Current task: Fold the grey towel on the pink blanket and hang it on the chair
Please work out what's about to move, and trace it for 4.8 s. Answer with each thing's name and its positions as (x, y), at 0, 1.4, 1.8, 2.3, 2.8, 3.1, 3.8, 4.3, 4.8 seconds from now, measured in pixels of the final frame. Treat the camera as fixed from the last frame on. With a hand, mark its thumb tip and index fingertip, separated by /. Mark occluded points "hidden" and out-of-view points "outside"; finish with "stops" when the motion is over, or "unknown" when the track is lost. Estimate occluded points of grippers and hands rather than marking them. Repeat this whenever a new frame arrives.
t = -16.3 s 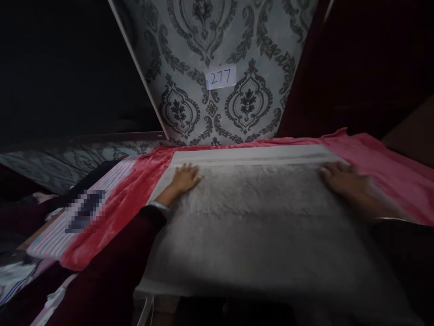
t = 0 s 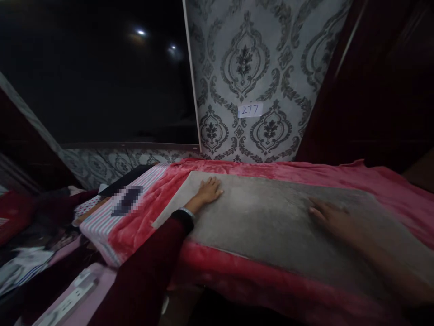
grey towel: (278, 222) (278, 222) (278, 222) (278, 222) (278, 222) (278, 222) (269, 220) stops
right hand: (313, 208)/(309, 201) (303, 189)/(304, 183) (281, 190)/(279, 182) (378, 214)/(384, 209) (397, 265)/(392, 246) (359, 278)/(347, 254) (336, 275)/(317, 259) (347, 279)/(331, 272) (382, 288)/(362, 279)

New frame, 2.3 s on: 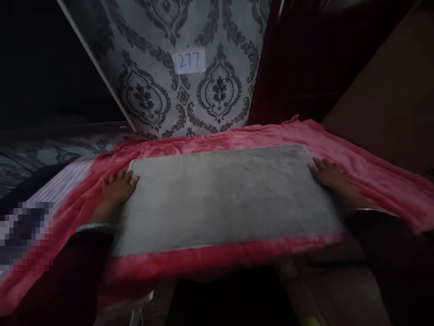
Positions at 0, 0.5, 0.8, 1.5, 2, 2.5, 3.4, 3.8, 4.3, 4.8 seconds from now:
grey towel: (224, 196) (224, 196) (224, 196) (224, 208) (227, 210) (223, 213) (243, 229) (243, 229) (243, 229) (236, 258)
left hand: (139, 178)/(134, 172) (129, 234)/(128, 214) (162, 251)/(165, 229) (186, 240)/(191, 236) (185, 243)/(189, 245) (173, 245)/(178, 245) (177, 235)/(180, 221) (192, 244)/(192, 221) (166, 253)/(166, 228) (130, 245)/(137, 229)
right hand: (306, 165)/(309, 159) (319, 202)/(315, 188) (299, 226)/(290, 207) (285, 231)/(270, 222) (292, 232)/(280, 228) (314, 229)/(300, 226) (312, 218)/(303, 208) (296, 227)/(285, 208) (236, 224)/(228, 205) (206, 226)/(201, 215)

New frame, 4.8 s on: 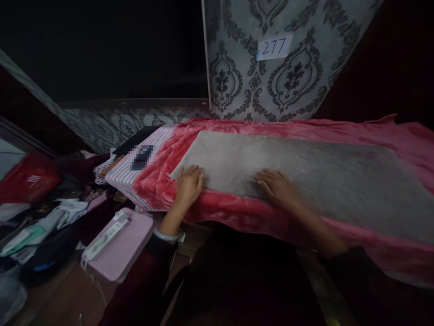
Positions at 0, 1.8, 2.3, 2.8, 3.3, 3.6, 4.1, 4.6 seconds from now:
grey towel: (295, 177) (334, 171) (327, 172) (325, 172) (327, 167) (324, 165) (312, 148) (275, 157)
left hand: (202, 175)/(203, 170) (305, 200)/(311, 194) (246, 156)/(240, 153) (252, 162)/(242, 152) (251, 178)/(243, 174) (248, 181)/(245, 181) (245, 160)/(240, 163) (208, 172)/(205, 175)
right hand: (254, 183)/(248, 176) (292, 160)/(282, 158) (298, 168)/(293, 159) (302, 167)/(299, 157) (246, 143)/(252, 139) (241, 150)/(245, 142) (244, 115)/(250, 106) (224, 148)/(222, 141)

